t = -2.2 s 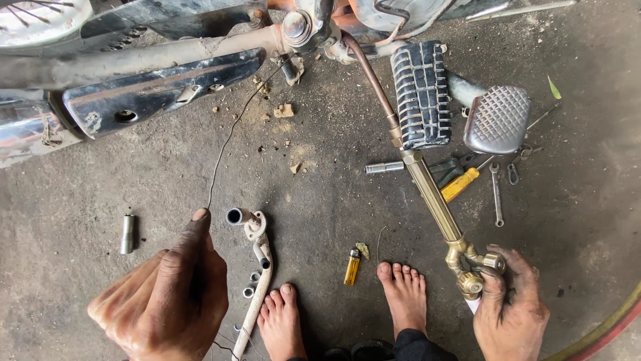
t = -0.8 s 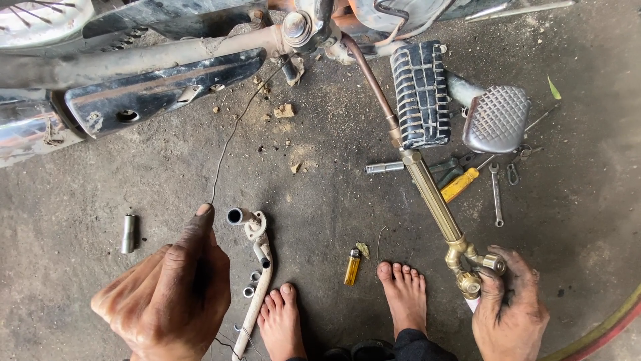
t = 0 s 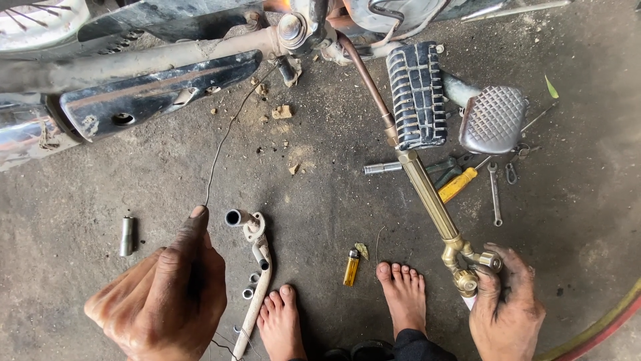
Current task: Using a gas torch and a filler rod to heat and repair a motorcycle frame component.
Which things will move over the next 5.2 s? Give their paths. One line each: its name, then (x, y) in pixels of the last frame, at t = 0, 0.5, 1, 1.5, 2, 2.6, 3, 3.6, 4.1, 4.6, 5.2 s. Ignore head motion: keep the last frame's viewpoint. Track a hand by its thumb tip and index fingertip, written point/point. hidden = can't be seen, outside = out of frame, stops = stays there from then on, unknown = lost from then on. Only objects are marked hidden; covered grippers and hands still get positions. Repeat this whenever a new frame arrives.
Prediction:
right hand: (481, 271)/(497, 251) (480, 272)/(495, 251) (480, 274)/(496, 252) (481, 274)/(497, 253) (482, 274)/(498, 253) (481, 276)/(496, 254) (481, 274)/(496, 253) (469, 293)/(496, 251) (451, 297)/(465, 269) stops

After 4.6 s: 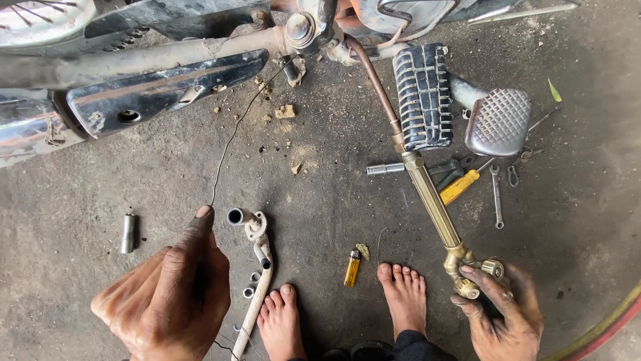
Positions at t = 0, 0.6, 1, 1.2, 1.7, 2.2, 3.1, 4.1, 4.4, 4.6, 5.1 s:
right hand: (454, 298)/(468, 271) (454, 298)/(468, 272) (453, 298)/(473, 267) (471, 301)/(506, 254) (490, 287)/(498, 263) (482, 289)/(498, 268) (476, 280)/(490, 259) stops

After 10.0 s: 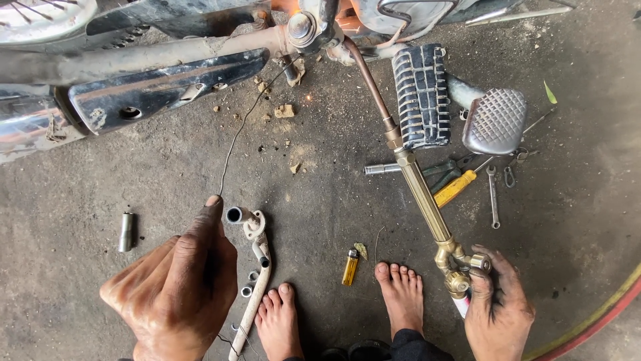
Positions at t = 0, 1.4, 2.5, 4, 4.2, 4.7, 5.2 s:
left hand: (198, 224)/(213, 203) (199, 221)/(211, 199) (198, 214)/(209, 198) (193, 208)/(207, 195) (195, 207)/(209, 199) stops

